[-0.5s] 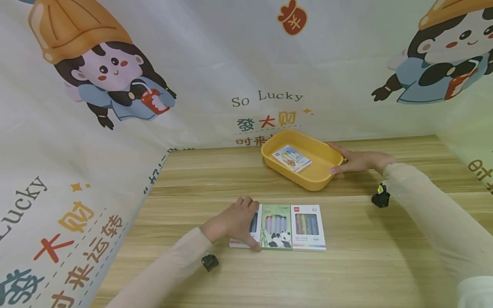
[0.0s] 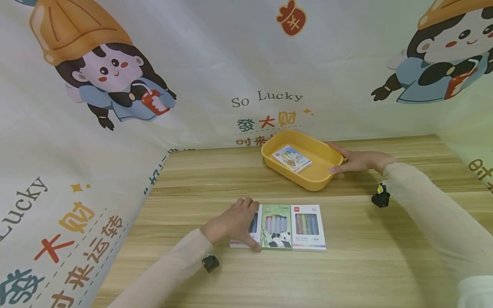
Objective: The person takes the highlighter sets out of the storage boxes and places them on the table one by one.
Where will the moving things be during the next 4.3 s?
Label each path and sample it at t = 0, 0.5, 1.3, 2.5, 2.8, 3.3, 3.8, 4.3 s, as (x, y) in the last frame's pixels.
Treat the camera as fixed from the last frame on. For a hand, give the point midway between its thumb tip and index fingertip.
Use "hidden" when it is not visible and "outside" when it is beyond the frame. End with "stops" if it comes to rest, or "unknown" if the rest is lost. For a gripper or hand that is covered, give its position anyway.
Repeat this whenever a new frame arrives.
left hand: (253, 222) (253, 221) (253, 221) (261, 197) (265, 192) (276, 174) (283, 159) (290, 150)

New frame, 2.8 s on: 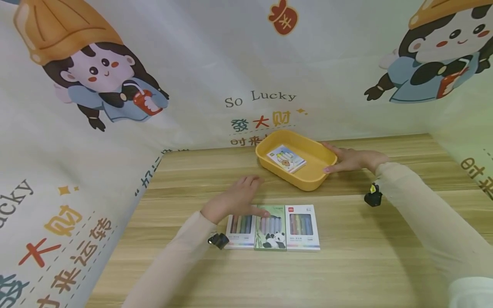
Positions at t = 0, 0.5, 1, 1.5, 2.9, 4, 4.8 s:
left hand: (259, 192) (270, 174) (277, 159) (284, 150) (286, 146) (285, 151) (287, 152)

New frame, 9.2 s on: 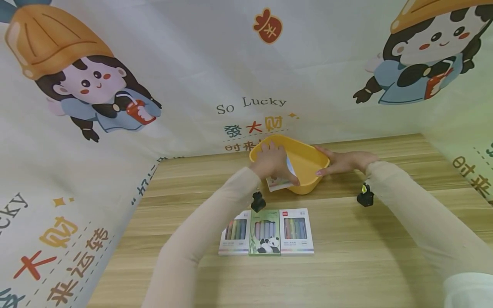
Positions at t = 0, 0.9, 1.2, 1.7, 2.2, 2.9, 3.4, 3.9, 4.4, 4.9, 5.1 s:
highlighter box with colorful cartoon print: (280, 173) (286, 186) (290, 188) (295, 193) (304, 205) (312, 212) (319, 218) (323, 222) (326, 226) (328, 228) (328, 229)
left hand: (281, 167) (288, 182) (292, 187) (296, 192) (305, 200) (315, 206) (321, 212) (323, 215) (326, 219) stops

